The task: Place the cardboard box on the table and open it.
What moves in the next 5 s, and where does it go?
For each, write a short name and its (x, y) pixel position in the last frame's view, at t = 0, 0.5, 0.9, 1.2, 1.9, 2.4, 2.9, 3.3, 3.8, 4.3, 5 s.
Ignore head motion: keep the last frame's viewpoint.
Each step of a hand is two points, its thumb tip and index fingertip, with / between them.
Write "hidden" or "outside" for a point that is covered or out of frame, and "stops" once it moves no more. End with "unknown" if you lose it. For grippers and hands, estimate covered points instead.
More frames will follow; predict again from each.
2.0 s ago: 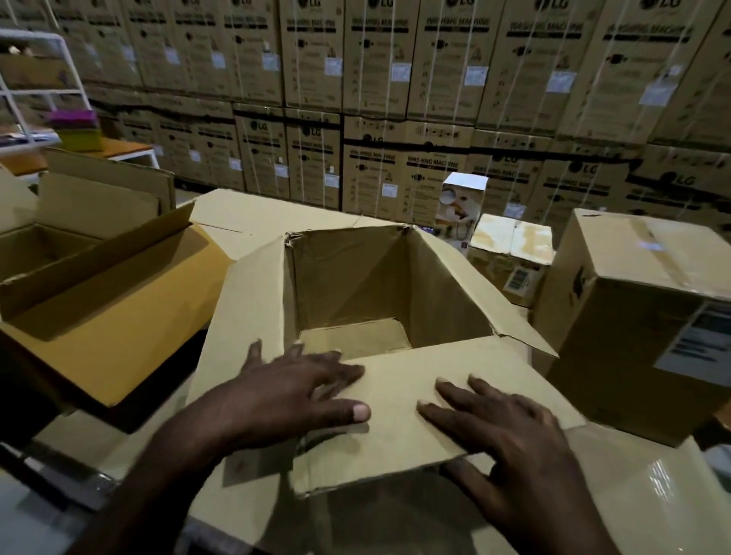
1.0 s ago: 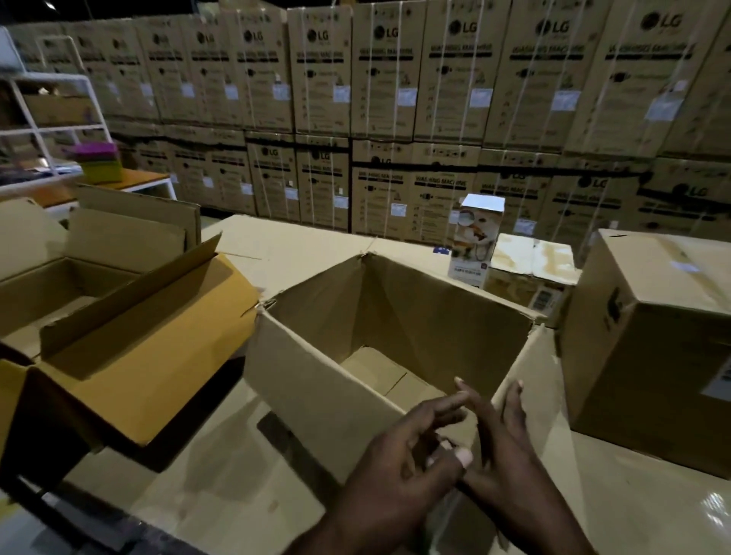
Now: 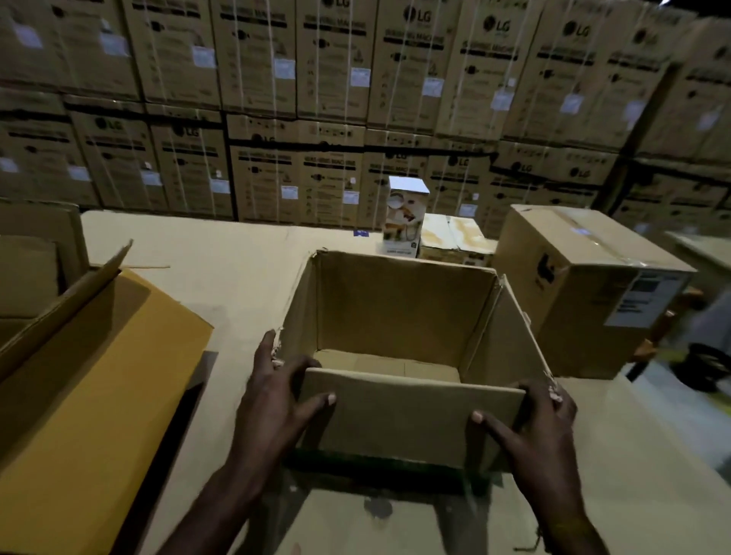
worn cardboard box with green CM-1 print: (402, 360) (399, 419) outside outside hidden hidden hidden outside outside outside outside
left hand: (334, 394)/(321, 369) (317, 461)/(300, 444) outside outside unknown
right hand: (477, 413)/(508, 386) (481, 499)/(516, 475) outside outside unknown

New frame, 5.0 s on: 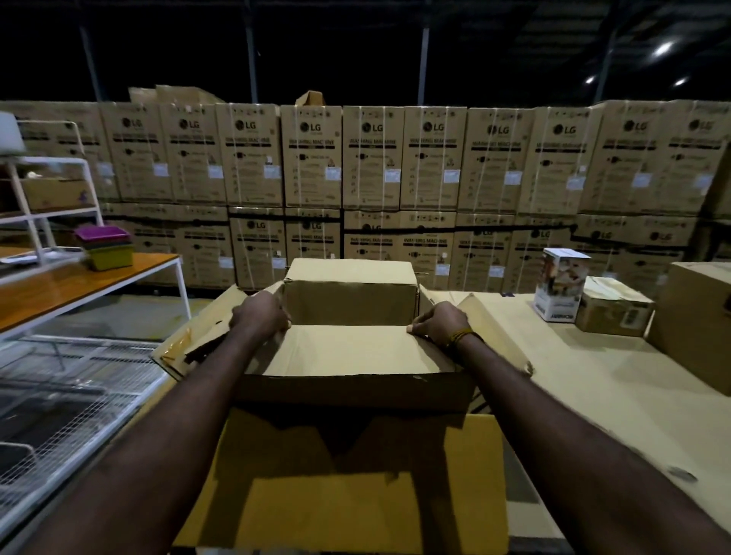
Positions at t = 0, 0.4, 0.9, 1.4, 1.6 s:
worn cardboard box with green CM-1 print: (348, 323) (351, 330) (346, 330) (365, 331) (365, 331)
left hand: (288, 327)/(278, 325) (308, 345)/(297, 345) (402, 360)/(388, 362) (527, 382)/(506, 380) (570, 403)/(547, 390)
right hand: (405, 330)/(411, 332) (410, 349)/(421, 360) (434, 359)/(432, 357) (542, 396)/(529, 375) (601, 417)/(588, 390)

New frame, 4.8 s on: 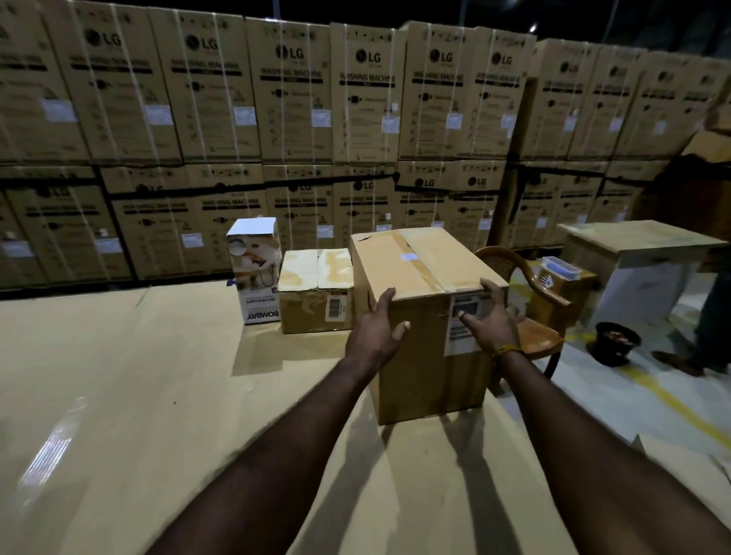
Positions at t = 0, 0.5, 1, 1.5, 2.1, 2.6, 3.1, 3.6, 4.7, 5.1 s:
brown taped cardboard box with white shipping label: (425, 320) (392, 352) (257, 436) (151, 411) (178, 369) (164, 409) (163, 447) (155, 468) (167, 422) (158, 442)
left hand: (406, 321)/(388, 286) (361, 354)/(334, 320) (160, 426)/(99, 377) outside (70, 484)/(41, 408) (51, 505)/(16, 440) outside (35, 515)/outside (42, 432)/(24, 388) (30, 423)/(24, 393)
right hand: (461, 313)/(484, 280) (408, 348)/(439, 320) (239, 405)/(288, 362) (81, 398)/(131, 331) (136, 476)/(191, 400) (125, 477)/(178, 412) (126, 525)/(210, 448) (104, 471)/(178, 391) (115, 426)/(181, 374) (118, 417)/(144, 381)

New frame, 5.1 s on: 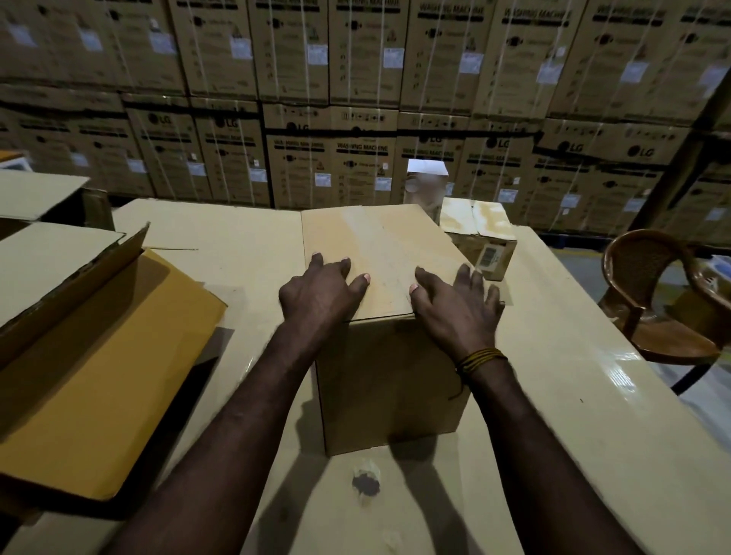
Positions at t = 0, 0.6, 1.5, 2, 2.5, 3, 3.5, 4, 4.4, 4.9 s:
brown taped cardboard box with white shipping label: (388, 320) (391, 325) (425, 340) (424, 340) (415, 338) (413, 341) (403, 350) (400, 341) (406, 340) (410, 337)
left hand: (365, 274)/(344, 257) (338, 295)/(340, 283) (451, 320)/(448, 295) (430, 282)/(431, 261) (434, 282)/(428, 258) (435, 280)/(428, 241) (406, 257)/(399, 220) (368, 408)/(404, 328) (391, 370)/(393, 290) (401, 345)/(393, 294)
right hand: (419, 284)/(422, 266) (324, 354)/(372, 282) (526, 329)/(508, 300) (427, 290)/(449, 265) (421, 314)/(441, 276) (421, 319)/(442, 251) (455, 274)/(463, 239) (404, 409)/(425, 338) (422, 395)/(439, 312) (443, 334)/(451, 299)

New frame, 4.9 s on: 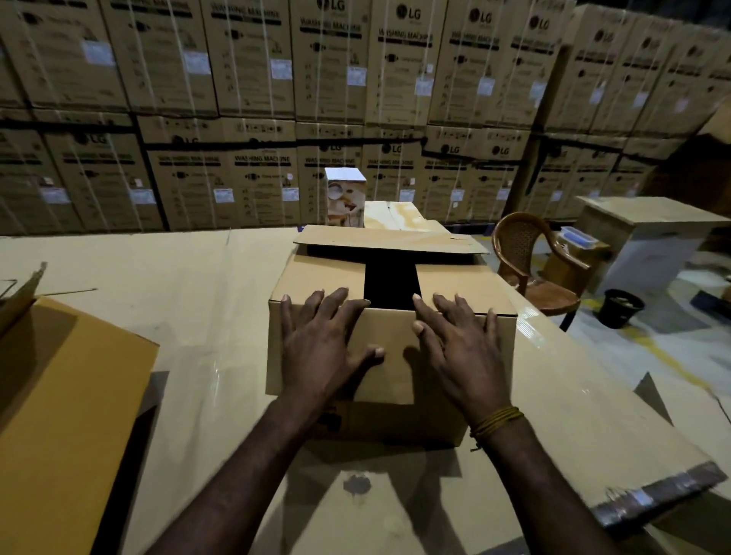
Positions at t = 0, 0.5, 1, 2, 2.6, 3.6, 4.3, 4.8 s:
brown taped cardboard box with white shipping label: (388, 330) (395, 323) (393, 306) (387, 321) (385, 329) (379, 341) (383, 337) (385, 334)
left hand: (382, 339)/(364, 293) (392, 275)/(376, 240) (391, 243)/(374, 199) (390, 246)/(368, 222) (348, 251)/(316, 237) (401, 246)/(404, 200) (418, 274)/(432, 245) (369, 293)/(361, 303)
right hand: (419, 320)/(417, 289) (414, 281)/(420, 250) (413, 251)/(423, 209) (411, 256)/(420, 227) (395, 291)/(397, 254) (415, 278)/(433, 224) (434, 281)/(449, 255) (395, 313)/(386, 325)

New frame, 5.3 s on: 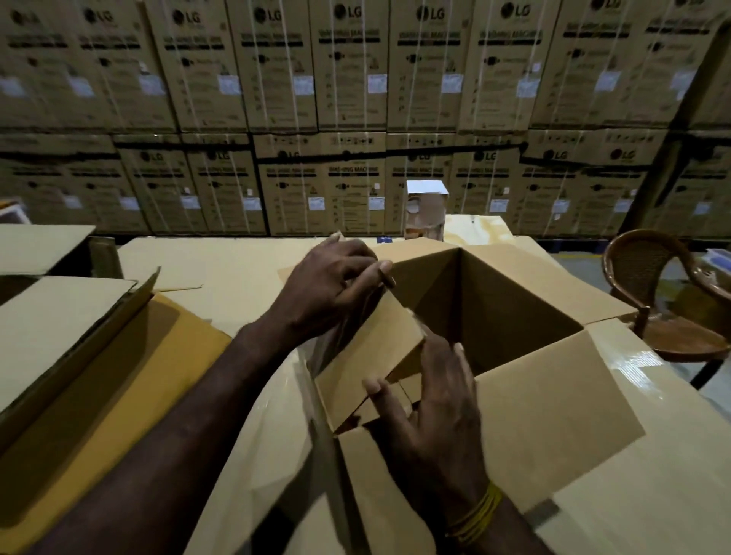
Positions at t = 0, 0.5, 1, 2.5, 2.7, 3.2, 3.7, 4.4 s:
brown taped cardboard box with white shipping label: (463, 372) (440, 378) (435, 378) (419, 355) (424, 356) (430, 361) (435, 386) (419, 477)
left hand: (385, 262)/(389, 282) (261, 284)/(282, 262) (267, 377)/(259, 337) (360, 390)/(339, 358) (362, 389)/(336, 364) (358, 398)/(334, 374) (363, 454)/(322, 418) outside
right hand: (374, 368)/(396, 322) (316, 414)/(315, 352) (342, 428)/(328, 387) (500, 387)/(522, 318) (490, 387)/(512, 333) (486, 395)/(504, 344) (504, 453)/(526, 403) outside

